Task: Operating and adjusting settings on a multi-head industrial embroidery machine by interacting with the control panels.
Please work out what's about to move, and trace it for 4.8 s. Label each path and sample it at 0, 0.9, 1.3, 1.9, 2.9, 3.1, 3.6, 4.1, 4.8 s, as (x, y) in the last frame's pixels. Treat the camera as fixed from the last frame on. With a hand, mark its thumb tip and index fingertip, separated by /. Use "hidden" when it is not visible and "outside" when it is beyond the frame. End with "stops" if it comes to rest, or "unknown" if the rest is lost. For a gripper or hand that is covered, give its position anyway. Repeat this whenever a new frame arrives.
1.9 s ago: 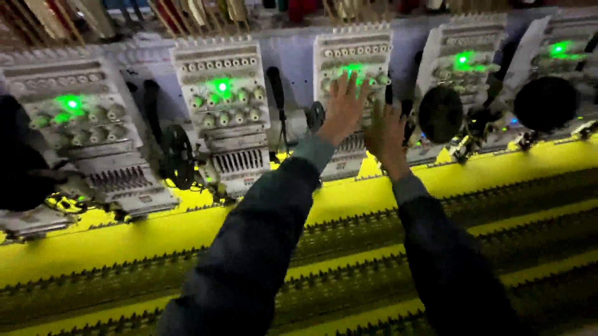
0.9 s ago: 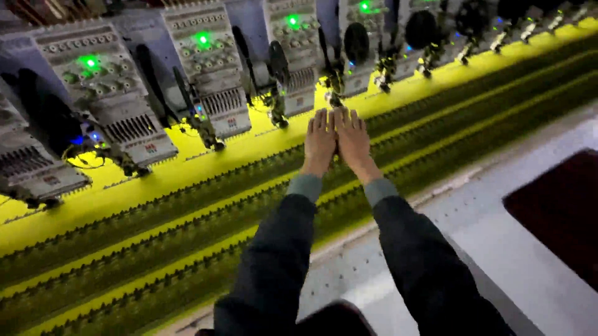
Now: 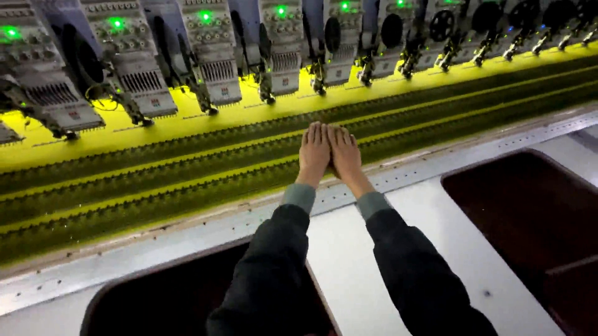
left hand: (327, 145)/(326, 126) (389, 204)/(385, 180) (460, 210)/(452, 189) (508, 184)/(500, 163) (479, 142)/(468, 132) (474, 134)/(464, 121) (448, 99)/(441, 89) (409, 64)/(404, 54) (365, 37)/(361, 26)
right hand: (333, 150)/(326, 126) (391, 210)/(388, 182) (456, 216)/(453, 189) (500, 194)/(499, 164) (456, 155)/(451, 133) (454, 151)/(451, 124) (435, 111)/(431, 93) (399, 80)/(395, 57) (366, 46)/(362, 26)

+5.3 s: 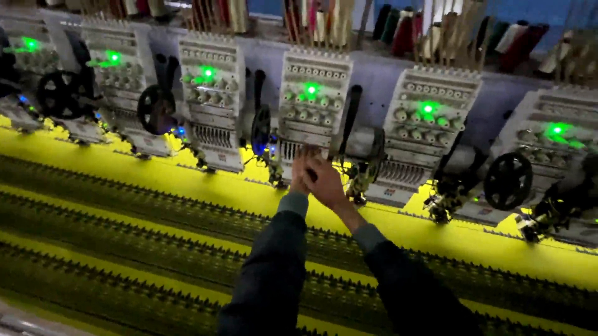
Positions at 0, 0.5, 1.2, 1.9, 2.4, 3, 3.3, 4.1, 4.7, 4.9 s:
left hand: (317, 166)/(318, 151) (315, 170)/(315, 163) (324, 195)/(318, 193) (358, 213)/(362, 212) (353, 208)/(351, 209) (318, 160)/(315, 136) (315, 129)/(317, 110) (329, 108)/(332, 101) (329, 110)/(336, 103) (329, 110)/(337, 103)
right hand: (301, 172)/(305, 171) (292, 197)/(297, 204) (334, 185)/(336, 174) (338, 180)/(341, 171) (342, 179)/(343, 168) (328, 119)/(329, 108) (336, 83)/(332, 77) (335, 69)/(336, 69) (343, 71)/(340, 72) (343, 68)/(341, 69)

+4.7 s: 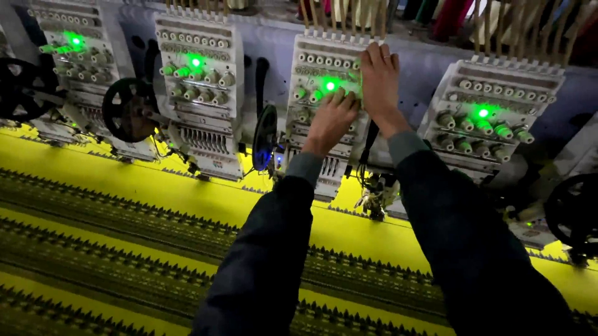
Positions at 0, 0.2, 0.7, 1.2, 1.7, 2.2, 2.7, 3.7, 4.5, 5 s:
left hand: (347, 112)/(357, 103) (348, 112)/(358, 104) (349, 109)/(343, 104) (354, 110)/(347, 94) (346, 105)/(350, 98) (348, 109)/(343, 102) (355, 107)/(347, 98) (336, 111)/(341, 96) (343, 106)/(346, 93) (338, 109)/(340, 100)
right hand: (369, 61)/(366, 63) (369, 58)/(366, 59) (362, 58)/(364, 57) (364, 58)/(364, 61) (364, 57)/(363, 63) (368, 63)/(365, 66) (361, 55)/(360, 55) (355, 61)/(361, 60) (359, 56)/(362, 58) (365, 56)/(363, 63)

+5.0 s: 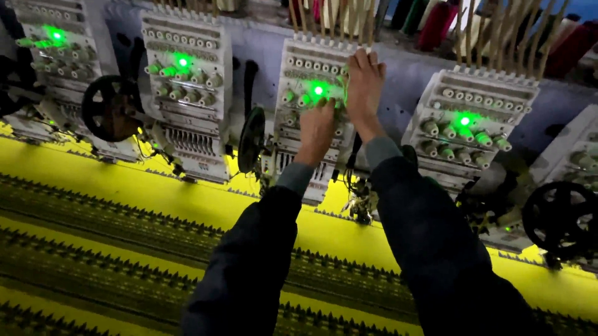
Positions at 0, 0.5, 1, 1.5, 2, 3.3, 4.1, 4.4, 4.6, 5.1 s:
white thread tension knob: (335, 104) (336, 104) (238, 82) stops
white thread tension knob: (466, 135) (466, 135) (466, 135) (466, 135) (466, 135) (466, 135) (466, 135) (346, 106) (349, 105) (358, 97)
left hand: (327, 115)/(330, 105) (336, 110)/(339, 101) (321, 122)/(319, 131) (314, 129)/(328, 112) (336, 126)/(327, 113) (339, 154)/(347, 112) (345, 141)/(360, 112) (354, 119)/(354, 124) (359, 116)/(360, 114) (357, 104)/(360, 103)
right hand: (354, 64)/(353, 71) (344, 65)/(351, 64) (343, 66)/(350, 64) (350, 61)/(352, 64) (353, 63)/(355, 70) (352, 129)/(347, 109) (365, 144)/(361, 126) (363, 124)/(371, 107) (368, 117)/(371, 109) (372, 113)/(371, 107)

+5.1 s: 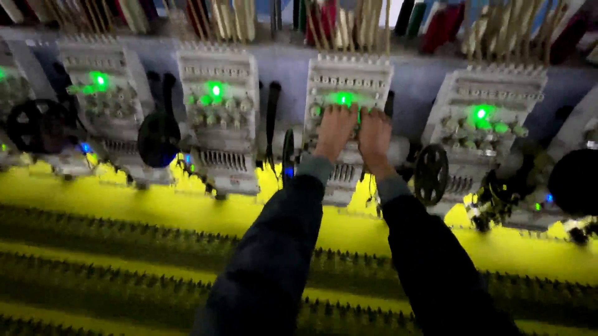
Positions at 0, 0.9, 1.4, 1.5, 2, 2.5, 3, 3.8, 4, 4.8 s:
left hand: (350, 109)/(353, 108) (345, 118)/(348, 119) (342, 114)/(347, 119) (345, 116)/(349, 116) (350, 118)/(351, 123) (356, 115)/(359, 114) (357, 119)/(357, 122) (359, 119)/(361, 116) stops
right hand: (365, 116)/(364, 110) (365, 117)/(362, 108) (362, 119)/(361, 110) (359, 125)/(362, 112) (362, 115)/(362, 113) (370, 117)/(366, 115) (370, 117)/(372, 112) (381, 83)/(377, 70) (381, 80)/(380, 81) (377, 81)/(376, 84)

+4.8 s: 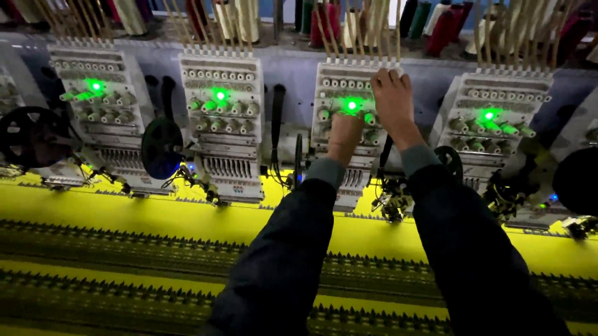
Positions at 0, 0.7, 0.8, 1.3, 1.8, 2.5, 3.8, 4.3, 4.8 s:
left hand: (356, 122)/(362, 119) (357, 123)/(361, 119) (357, 123)/(362, 122) (357, 126)/(355, 132) (393, 179)/(395, 155) (461, 239)/(464, 211) (405, 143)/(406, 149) (397, 146)/(401, 152) (414, 146)/(420, 146)
right hand: (378, 82)/(377, 85) (370, 94)/(376, 82) (364, 86)/(372, 86) (373, 104)/(370, 89) (393, 171)/(398, 153) (450, 252)/(467, 211) (429, 206)/(432, 179) (425, 129)/(435, 121) (418, 118)/(419, 111)

